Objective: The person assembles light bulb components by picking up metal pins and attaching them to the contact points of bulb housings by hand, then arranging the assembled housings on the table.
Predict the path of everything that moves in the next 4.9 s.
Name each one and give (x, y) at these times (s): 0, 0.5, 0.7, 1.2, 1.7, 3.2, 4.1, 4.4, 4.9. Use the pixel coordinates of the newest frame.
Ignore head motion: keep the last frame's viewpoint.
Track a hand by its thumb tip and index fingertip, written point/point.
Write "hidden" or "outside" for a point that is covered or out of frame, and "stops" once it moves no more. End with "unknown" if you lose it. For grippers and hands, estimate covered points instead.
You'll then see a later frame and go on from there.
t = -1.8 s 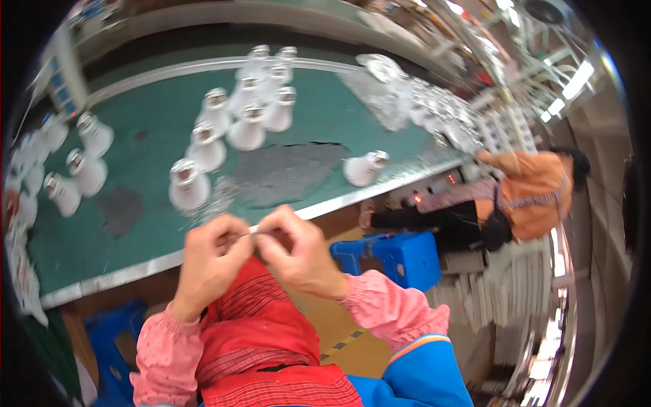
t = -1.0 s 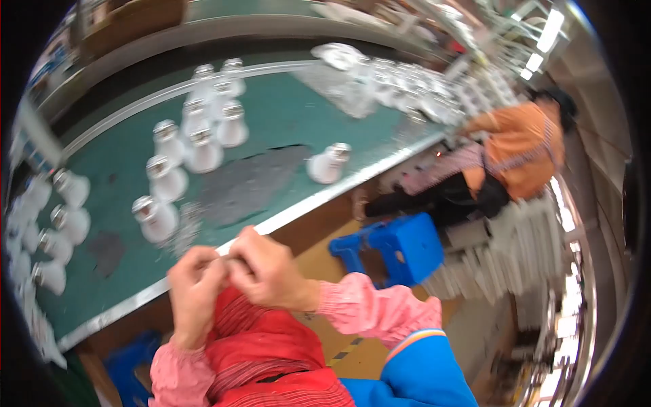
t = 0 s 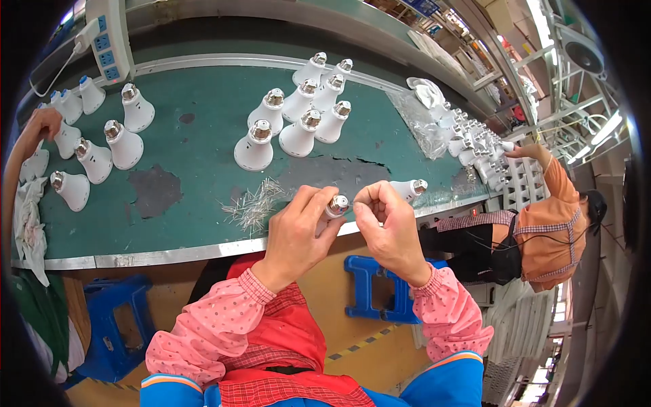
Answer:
white bulb housing with metal cap: (333, 210) (334, 209) (335, 209) (334, 209) (334, 209) (338, 207) (409, 192) stops
left hand: (338, 221)/(334, 192) (334, 222)/(334, 191) (335, 220)/(332, 192) (333, 222)/(332, 193) (335, 222)/(332, 192) (345, 217)/(347, 188) (410, 205)/(413, 179) stops
right hand: (355, 207)/(360, 207) (352, 203)/(357, 197) (351, 202)/(357, 194) (349, 203)/(353, 195) (346, 195)/(349, 198) (368, 205)/(361, 206) (433, 180)/(427, 176) (430, 185)/(425, 181) (428, 185)/(424, 182)

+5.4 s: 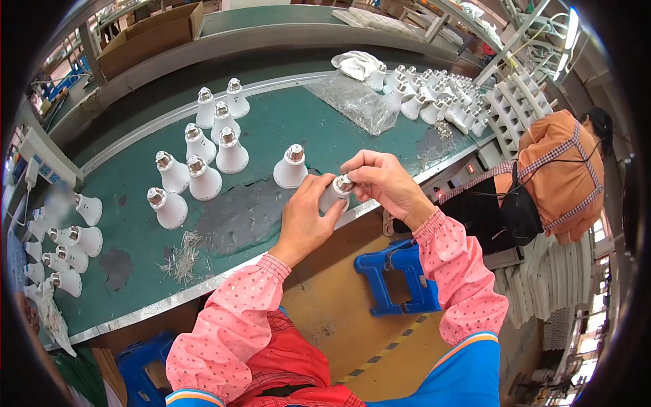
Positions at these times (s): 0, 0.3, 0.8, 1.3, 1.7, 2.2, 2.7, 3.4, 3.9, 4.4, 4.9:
white bulb housing with metal cap: (337, 192) (337, 193) (338, 192) (349, 177) (342, 181) stops
thin metal pin: hidden hidden hidden hidden hidden hidden (213, 244) (227, 241) (227, 255) (225, 260) (242, 269)
left hand: (342, 204)/(335, 177) (342, 202)/(335, 177) (342, 203)/(335, 178) (346, 193)/(336, 175) (286, 314)/(282, 311) (259, 325)/(257, 321) (213, 264)/(201, 248) (221, 248)/(219, 242) (222, 263)/(216, 259) (221, 264)/(213, 264) (233, 275)/(229, 276)
right hand: (350, 173)/(346, 171) (351, 173)/(347, 171) (358, 173)/(350, 168) (371, 183)/(364, 176) (211, 257)/(202, 250) (202, 237)/(198, 236) (219, 243)/(222, 248) (229, 239)/(233, 242) (231, 253)/(232, 251) (246, 279)/(252, 277) (248, 273)/(254, 270)

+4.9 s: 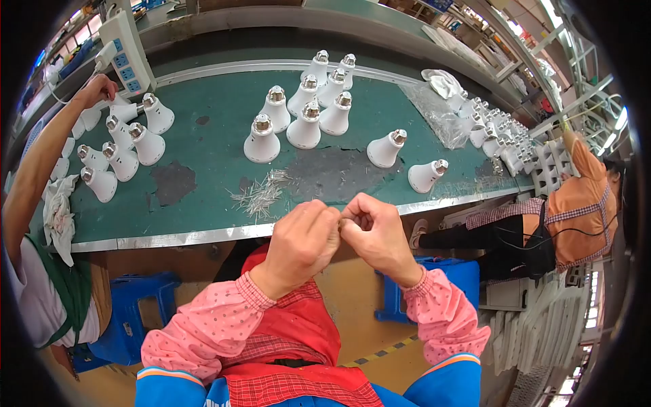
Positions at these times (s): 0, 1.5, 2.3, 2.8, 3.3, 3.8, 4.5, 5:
white bulb housing with metal cap: (305, 127) (305, 127) (305, 127) (332, 173) (338, 187) stops
thin metal pin: (340, 217) (346, 219) (365, 209) (370, 192) (351, 171) stops
left hand: (330, 219)/(335, 217) (341, 224)/(343, 225) (334, 191)/(329, 181) (338, 176)/(336, 153) (344, 196)/(338, 168) stops
right hand: (340, 224)/(345, 222) (353, 225)/(356, 222) (368, 212)/(371, 210) (373, 193)/(373, 193) (357, 176)/(361, 170) (355, 182)/(352, 172) (352, 172)/(353, 170) (346, 165)/(348, 168)

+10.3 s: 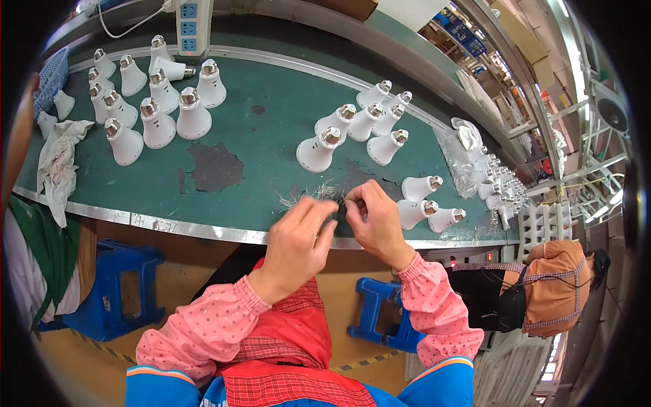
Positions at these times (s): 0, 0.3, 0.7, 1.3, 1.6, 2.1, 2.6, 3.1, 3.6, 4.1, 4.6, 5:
white bulb housing with metal cap: (317, 151) (317, 151) (317, 151) (317, 151) (317, 151) (317, 151) (317, 151) (317, 151) (317, 151) (317, 151) (374, 200) (375, 217)
thin metal pin: (343, 200) (350, 213) (354, 220) (343, 213) (361, 234) (359, 233) (358, 232) (359, 237) (351, 237) (361, 232) (399, 218) (396, 211)
left hand: (330, 223)/(334, 209) (341, 215)/(342, 209) (347, 223)/(346, 219) (332, 213)/(336, 208) (352, 237)/(355, 233) (355, 249)/(358, 245) (351, 235)/(352, 232) (350, 239)/(349, 236) (343, 240)/(343, 238) (329, 213)/(326, 205) (381, 213)/(386, 186) (379, 225)/(386, 199)
right hand: (347, 208)/(353, 200) (357, 219)/(361, 211) (359, 224)/(365, 221) (361, 243)/(364, 243) (363, 239)/(365, 236) (370, 242)/(373, 240) (363, 236)/(364, 229) (366, 243)/(370, 239) (357, 242)/(363, 239) (368, 238)/(371, 234) (399, 224)/(404, 224) (401, 217)/(405, 211)

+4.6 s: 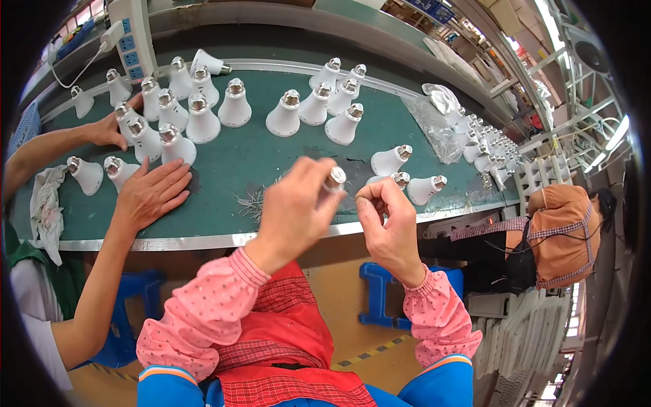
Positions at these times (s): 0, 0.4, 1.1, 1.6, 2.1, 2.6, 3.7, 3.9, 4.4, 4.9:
white bulb housing with metal cap: (331, 182) (339, 199) (340, 198) (338, 199) (337, 199) (336, 199) (346, 193) (362, 186) stops
thin metal pin: (357, 197) (354, 190) hidden hidden hidden (348, 185) hidden hidden hidden hidden
left hand: (337, 195)/(335, 165) (342, 209)/(342, 179) (340, 208)/(340, 181) (340, 208)/(338, 181) (342, 210)/(338, 183) (341, 211)/(338, 181) (355, 204)/(352, 176) (363, 200)/(356, 171) (292, 249)/(289, 246) (279, 203)/(276, 189)
right hand: (359, 203)/(364, 202) (361, 196)/(363, 189) (364, 199)/(359, 184) (354, 188)/(356, 182) (354, 190)/(355, 185) (354, 189)/(356, 183) (387, 182)/(381, 185) (387, 199)/(383, 201) (312, 190)/(306, 182) (299, 199)/(300, 192)

